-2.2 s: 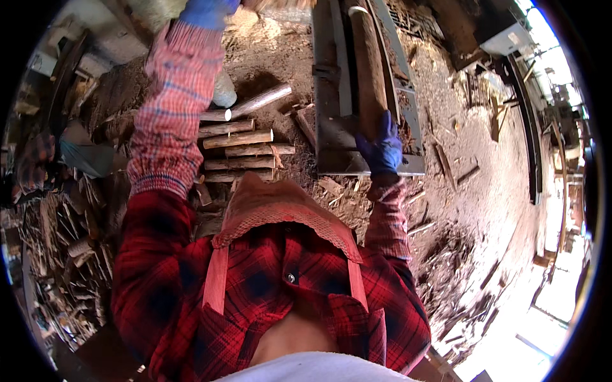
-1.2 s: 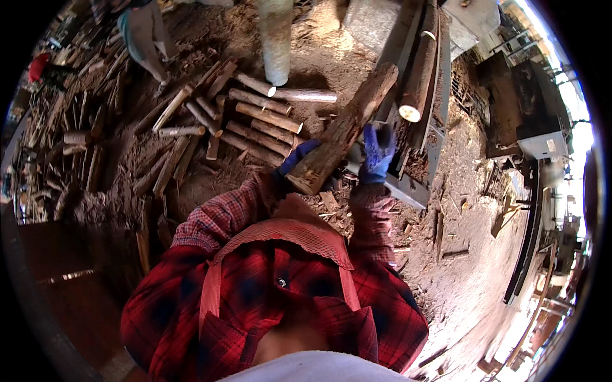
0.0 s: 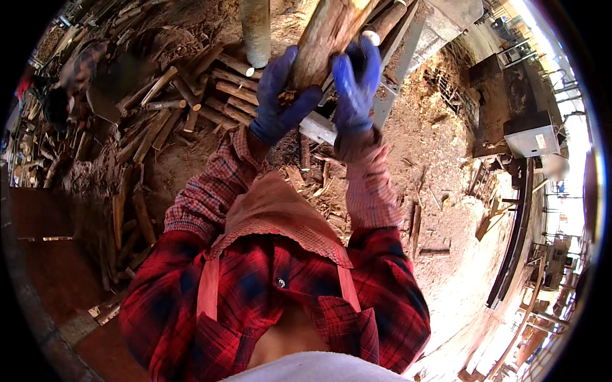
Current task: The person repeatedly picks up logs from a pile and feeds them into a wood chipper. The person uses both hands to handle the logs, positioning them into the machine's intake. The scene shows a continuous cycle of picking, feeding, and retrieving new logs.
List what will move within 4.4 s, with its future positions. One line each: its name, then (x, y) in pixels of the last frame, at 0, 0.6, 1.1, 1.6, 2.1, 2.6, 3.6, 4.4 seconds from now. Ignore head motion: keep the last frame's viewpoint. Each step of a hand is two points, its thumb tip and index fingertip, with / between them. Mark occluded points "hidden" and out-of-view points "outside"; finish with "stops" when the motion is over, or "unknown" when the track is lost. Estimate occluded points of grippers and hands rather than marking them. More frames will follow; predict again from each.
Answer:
rough bark log: (330, 33) (373, 74) (398, 43) (398, 43) hidden hidden hidden hidden
thick partly peeled log: (151, 136) (151, 136) (151, 136) (151, 136) (151, 136) (148, 145) (137, 142) (140, 149)
left hand: (313, 97)/(295, 59) (334, 122)/(320, 91) (181, 173)/(184, 179) (153, 159)/(158, 161) (156, 128)/(158, 127) (155, 133)/(162, 134) (137, 141)/(144, 141) (138, 157)/(147, 153)
right hand: (338, 61)/(352, 43) (275, 172)/(280, 171) (244, 159)/(246, 163) (212, 121)/(214, 126) (163, 116)/(160, 107) (154, 130)/(158, 132) (164, 125)/(161, 119) (166, 125)/(168, 117)

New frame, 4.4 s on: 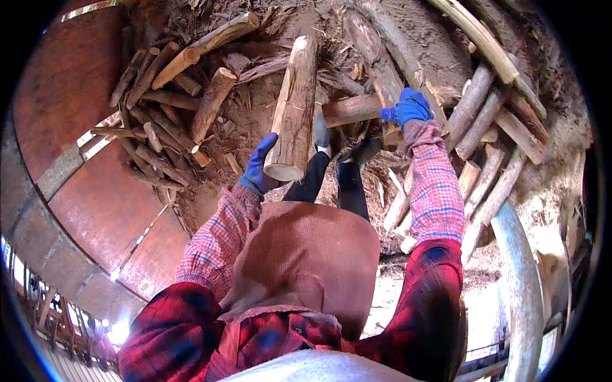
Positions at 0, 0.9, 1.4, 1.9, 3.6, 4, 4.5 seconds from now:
thick partly peeled log: (295, 107) (325, 266) (336, 299) (393, 360) outside hidden hidden
brown log with orange patch: (375, 62) outside outside outside hidden hidden hidden
thick brown log: (359, 108) (359, 108) (359, 108) (359, 108) (359, 108) (378, 93) (360, 137)
grey-brown knotted log: (406, 57) (406, 57) (406, 57) (406, 57) (406, 57) (411, 71) (423, 161)
left hand: (270, 135)/(294, 137) (304, 277)/(305, 284) (329, 319)/(337, 315) (336, 370)/(357, 369) (333, 268)/(332, 248) (347, 129)/(342, 95) (332, 186)/(341, 155)
right hand: (384, 117)/(405, 98) outside/(399, 381) outside outside (398, 287)/(428, 271) (421, 104)/(445, 81) (421, 218)/(408, 204)

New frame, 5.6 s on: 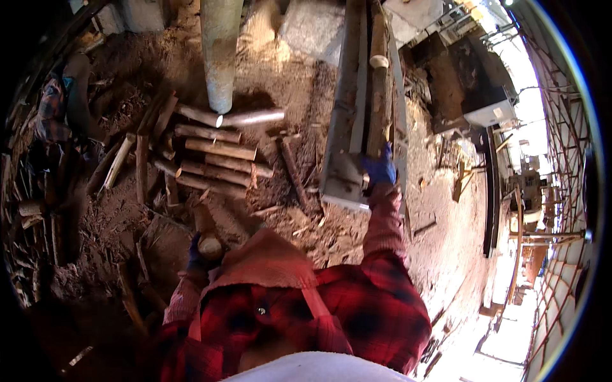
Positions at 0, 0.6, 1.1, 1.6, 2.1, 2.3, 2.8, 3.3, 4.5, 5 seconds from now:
thick brown log: (208, 234) (256, 197) (440, 156) (397, 163) (444, 168) (448, 154) (401, 173) (401, 173) hidden hidden
grey-brown knotted log: (380, 110) (381, 100) (387, 94) (392, 89) (392, 89) hidden hidden hidden hidden hidden
reddish-brown log: (142, 169) (142, 169) (142, 169) (142, 169) (142, 169) (142, 169) (142, 169) (142, 169) (147, 202) (147, 207)
pale peeled log: (119, 160) (119, 160) (119, 160) (119, 160) (119, 160) (119, 160) (119, 160) (119, 160) (114, 157) (114, 180)
left hand: (197, 232)/(212, 232) (242, 229)/(253, 217) (431, 198)/(414, 143) (402, 182)/(377, 163) (407, 213)/(404, 190) (393, 200)/(396, 172) (372, 182)/(364, 167) (182, 210)/(188, 213) (152, 204)/(161, 208) (144, 209)/(153, 208)
right hand: (362, 154)/(386, 141) (363, 127)/(390, 115) (438, 130)/(427, 108) (394, 127)/(378, 120) (441, 129)/(421, 110) (440, 145)/(439, 125) (366, 183)/(358, 150) (192, 176)/(190, 165) (133, 149)/(120, 141) (141, 175)/(148, 182)

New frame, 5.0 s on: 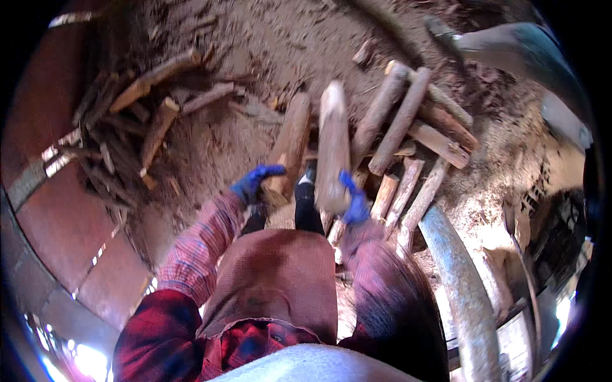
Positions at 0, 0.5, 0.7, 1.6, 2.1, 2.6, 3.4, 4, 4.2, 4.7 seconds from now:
reddish-brown log: (289, 148) (289, 245) (280, 263) outside outside (327, 381) outside outside outside hidden
pale peeled log: (333, 143) outside outside outside outside outside hidden hidden hidden hidden
left hand: (280, 173)/(286, 174) (273, 255)/(273, 266) (272, 272)/(269, 278) outside outside outside outside (263, 331)/(263, 322) (263, 296)/(262, 286) (249, 140)/(233, 128)
right hand: (344, 178)/(331, 175) (330, 372)/(347, 367) outside outside outside outside outside (347, 379)/outside (320, 330)/(335, 325) (359, 199)/(373, 195)

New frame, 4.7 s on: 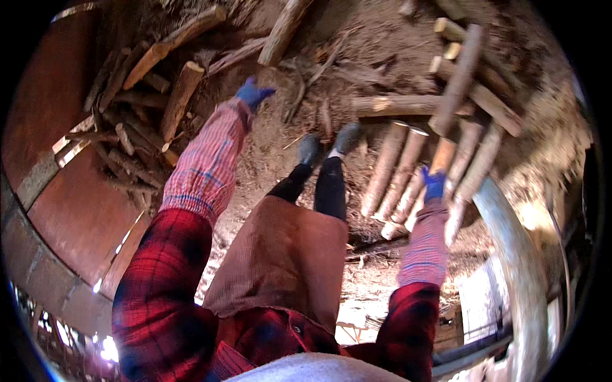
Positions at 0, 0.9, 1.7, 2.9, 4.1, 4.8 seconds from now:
grey bark log: (285, 29) (282, 71) (202, 279) (321, 300) outside outside
slim smooth brown log: (457, 78) (338, 111) (259, 229) (415, 375) hidden outside
left hand: (277, 91)/(255, 80) (263, 124)/(251, 90) (213, 287)/(204, 270) (301, 313)/(301, 304) outside outside
right hand: (415, 165)/(428, 160) (308, 150)/(319, 142) (282, 233)/(268, 231) (395, 365)/(399, 369) outside outside

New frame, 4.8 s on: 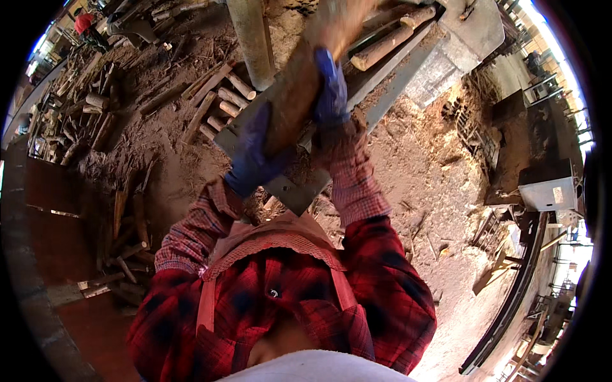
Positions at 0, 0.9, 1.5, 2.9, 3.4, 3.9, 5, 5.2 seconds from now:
grey bark log: (304, 81) (264, 78) hidden hidden hidden hidden hidden hidden
long dark brown log: (164, 98) (164, 98) (164, 98) (149, 105) (155, 102) (158, 118) (189, 114) (204, 110)
slim yellowish log: (207, 79) (207, 79) (207, 79) (166, 94) (159, 89) (181, 69) (328, 31) (307, 31)
left hand: (293, 148)/(269, 102) (203, 166)/(202, 146) (164, 141)/(168, 141) (150, 111)/(150, 114) (157, 100)/(161, 106) (161, 105)/(168, 110) (182, 110)/(193, 111) (176, 133)/(177, 113)
right hand: (329, 62)/(322, 47) (198, 115)/(210, 100) (173, 118)/(182, 116) (172, 103)/(166, 108) (170, 97)/(167, 104) (193, 92)/(191, 95) (313, 66)/(337, 57) (212, 93)/(211, 96)

